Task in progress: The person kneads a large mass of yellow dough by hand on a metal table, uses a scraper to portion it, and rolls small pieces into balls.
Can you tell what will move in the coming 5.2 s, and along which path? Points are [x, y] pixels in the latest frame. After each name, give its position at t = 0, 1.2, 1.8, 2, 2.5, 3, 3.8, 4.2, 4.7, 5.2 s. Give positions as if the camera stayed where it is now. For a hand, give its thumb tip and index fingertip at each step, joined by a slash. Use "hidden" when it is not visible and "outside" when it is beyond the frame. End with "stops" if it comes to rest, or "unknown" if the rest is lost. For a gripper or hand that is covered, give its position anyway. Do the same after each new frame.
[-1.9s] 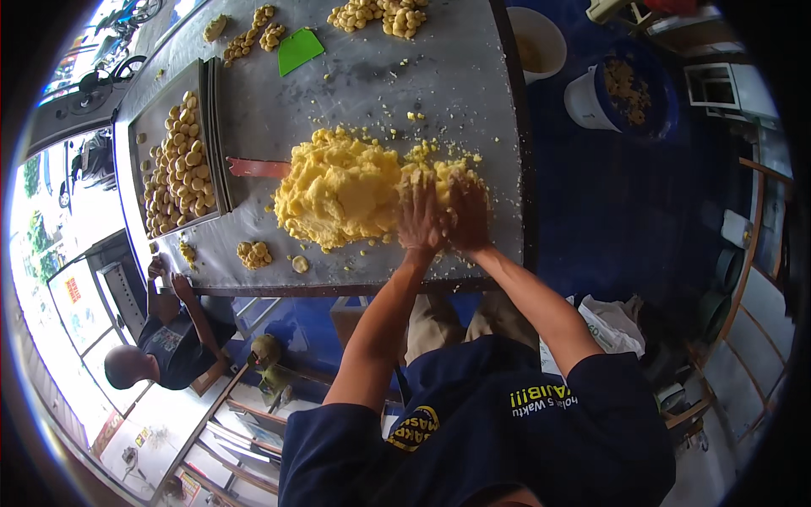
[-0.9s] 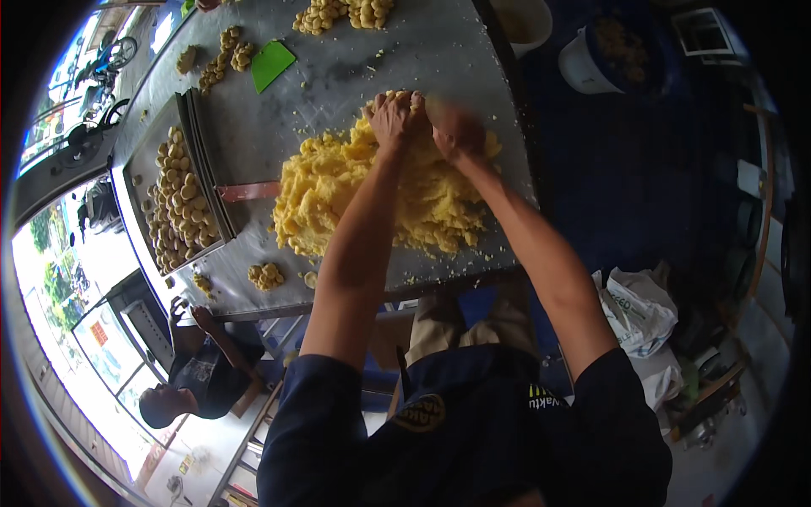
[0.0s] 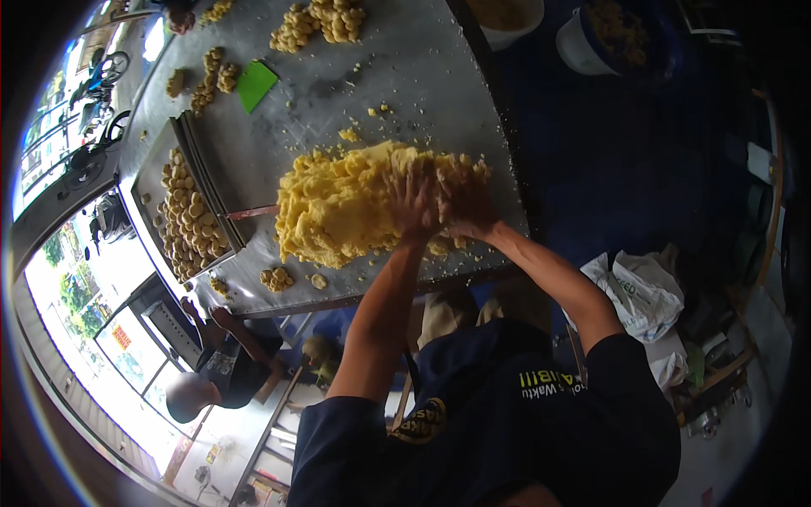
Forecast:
smaller yellow dough lump: [444, 184] [426, 195] [432, 210] [439, 223] [417, 197] [389, 149] [436, 188] [447, 206] [453, 235] [456, 204]
left hand: [444, 197]/[430, 162] [419, 162]/[416, 152] [432, 183]/[422, 157] [428, 232]/[410, 206] [398, 227]/[388, 229] [382, 160]/[394, 170] [424, 196]/[399, 185] [415, 190]/[414, 197] [448, 222]/[441, 208] [459, 200]/[447, 182]
right hand: [445, 213]/[440, 176] [446, 202]/[444, 162] [441, 246]/[426, 203] [453, 268]/[434, 237] [428, 202]/[406, 178] [411, 142]/[348, 146] [458, 217]/[448, 177] [452, 221]/[468, 173] [467, 272]/[453, 233] [467, 224]/[459, 195]

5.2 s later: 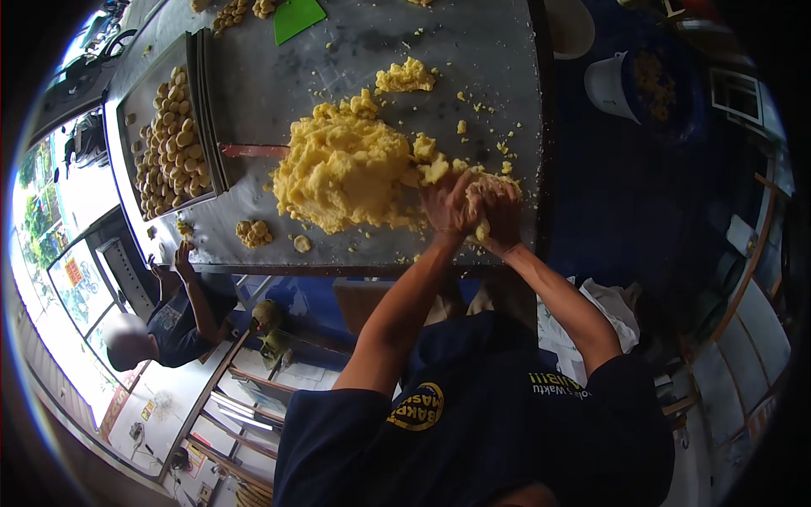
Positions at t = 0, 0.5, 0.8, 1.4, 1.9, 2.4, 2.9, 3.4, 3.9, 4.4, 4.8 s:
smaller yellow dough lump: [471, 195] [465, 159] [455, 173] [462, 210] [455, 219] [452, 187] [409, 70] [456, 99] [477, 203] [497, 176] [499, 166]
left hand: [478, 192]/[469, 172] [467, 119]/[464, 123] [470, 132]/[459, 139] [456, 196]/[450, 177] [455, 228]/[433, 195] [452, 166]/[437, 156] [406, 41]/[391, 45] [449, 75]/[433, 69] [486, 197]/[480, 176] [515, 178]/[518, 163] [516, 149]/[522, 142]
right hand: [474, 218]/[477, 188] [465, 173]/[488, 125] [465, 202]/[480, 156] [468, 240]/[479, 177] [449, 255]/[451, 225] [454, 221]/[456, 160] [426, 95]/[410, 33] [467, 124]/[450, 65] [474, 226]/[493, 193] [481, 209]/[541, 181] [485, 192]/[545, 162]

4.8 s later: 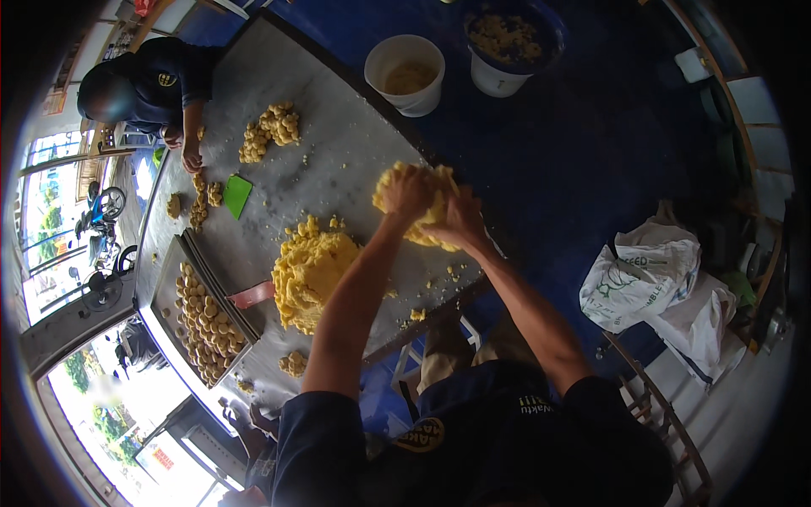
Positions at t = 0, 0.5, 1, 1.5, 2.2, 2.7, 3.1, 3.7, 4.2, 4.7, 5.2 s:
large yellow dough mound: [312, 273] [312, 273] [312, 273] [312, 273] [312, 273] [312, 273] [312, 273] [333, 283] [319, 277] [329, 258] [330, 265]
smaller yellow dough lump: [419, 203] [412, 219] [409, 262] [406, 296] [405, 228] [380, 248] [293, 289] hidden hidden hidden hidden
left hand: [425, 181]/[427, 172] [417, 202]/[409, 189] [412, 248]/[397, 239] [399, 279]/[386, 274] [403, 227]/[382, 222] [371, 223]/[361, 225] [284, 288]/[277, 288] [341, 281]/[314, 283] [302, 298]/[285, 290] [284, 294]/[281, 287] [286, 296]/[284, 294]
right hand: [419, 228]/[443, 171] [423, 249]/[424, 194] [440, 283]/[410, 238] [434, 298]/[396, 268] [414, 238]/[387, 212] [410, 250]/[370, 207] [322, 297]/[276, 276] [328, 286]/[296, 269] [334, 270]/[288, 257] [342, 242]/[342, 225] [353, 213]/[351, 208]

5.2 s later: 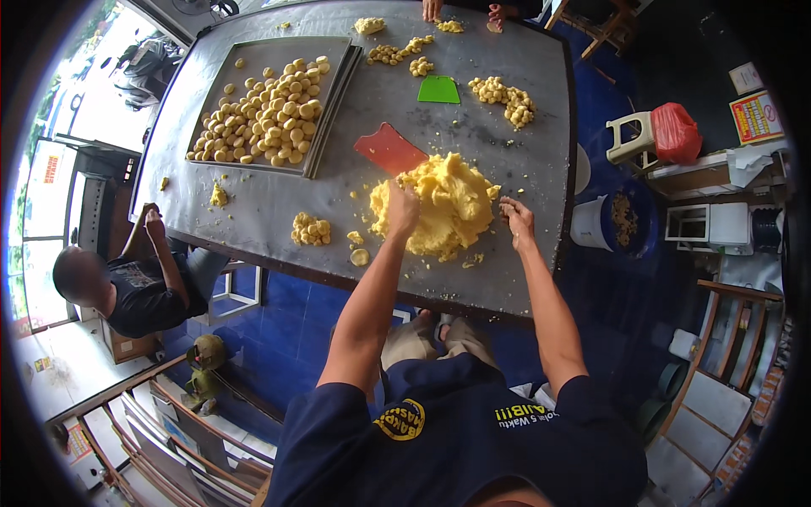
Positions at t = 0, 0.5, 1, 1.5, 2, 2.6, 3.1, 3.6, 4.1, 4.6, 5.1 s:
large yellow dough mound: [438, 205] [442, 205] [442, 205] [447, 212] [445, 210] [438, 214] [472, 218] [484, 222] [488, 211] [490, 214] [497, 203]
left hand: [409, 185]/[400, 180] [407, 207]/[397, 196] [378, 206]/[369, 205] [383, 192]/[383, 183] [383, 183]/[386, 183] [398, 172]/[395, 184] [427, 221]/[435, 244] [449, 244]/[447, 253] [452, 228]/[457, 235] [461, 230]/[477, 226] [479, 226]/[483, 231]
right hand: [505, 203]/[502, 198] [514, 197]/[515, 191] [505, 181]/[507, 170] [462, 219]/[499, 176] [455, 218]/[483, 169] [462, 218]/[480, 169] [501, 213]/[478, 169] [517, 212]/[500, 174] [514, 222]/[540, 192] [507, 224]/[531, 185] [524, 211]/[534, 182]

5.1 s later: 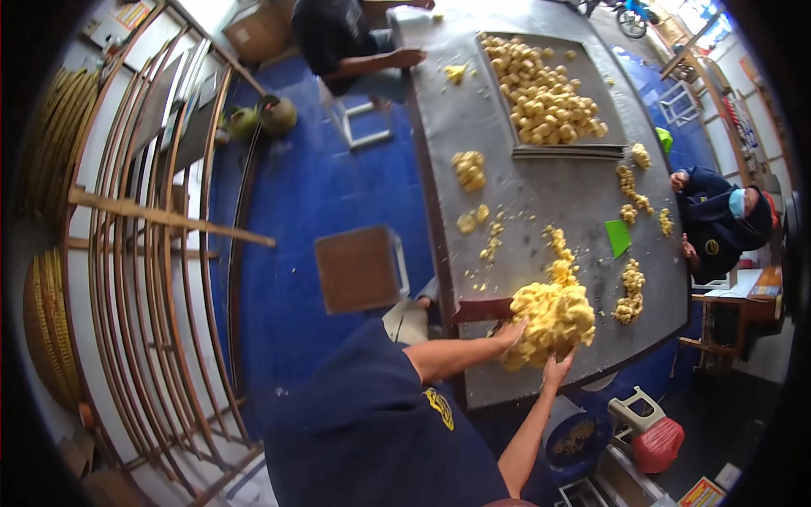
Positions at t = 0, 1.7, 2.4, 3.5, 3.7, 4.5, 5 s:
red dough scraper: [483, 309] [502, 277] [523, 266] [457, 221] [517, 236] [497, 301] [473, 383]
small flat dough disc: [466, 223] [466, 223] [464, 231] [452, 190] [470, 199] [492, 218] [492, 218]
left hand: [528, 317]/[520, 323] [492, 269]/[482, 272] [462, 237]/[455, 225] [447, 187]/[447, 183] [464, 195]/[466, 191] [467, 243]/[468, 241] [466, 271]/[468, 269]
right hand: [554, 349]/[579, 345] [488, 297]/[501, 283] [508, 288]/[516, 279] [452, 247]/[460, 242] [499, 260]/[506, 260] [484, 338]/[492, 327] [477, 408]/[479, 397]

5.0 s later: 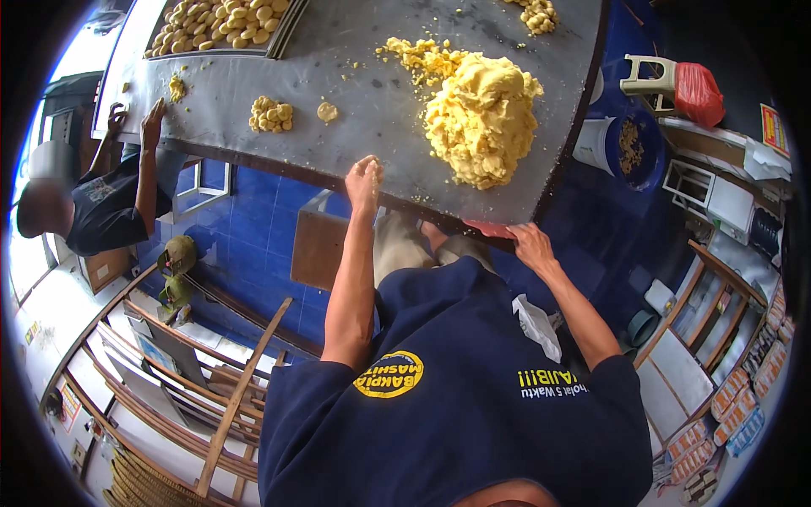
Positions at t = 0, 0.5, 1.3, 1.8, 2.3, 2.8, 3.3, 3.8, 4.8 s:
red dough scraper: [490, 228] [501, 255] [412, 187] [409, 178] [401, 133] [401, 162] [394, 153] [438, 105] [417, 122]
left hand: [373, 161]/[374, 157] [365, 165]/[368, 161] [343, 163]/[352, 159] [373, 111]/[394, 109] [386, 94]/[410, 99] [353, 93]/[396, 91] [343, 93]/[385, 86] [341, 100]/[394, 76] [362, 91]/[404, 78]
right hand: [520, 236]/[511, 226] [519, 261]/[512, 248] [432, 201]/[433, 194] [434, 196]/[425, 178] [427, 164]/[422, 143] [419, 180]/[411, 161] [424, 179]/[420, 158] [454, 139]/[452, 126] [433, 144]/[432, 128]

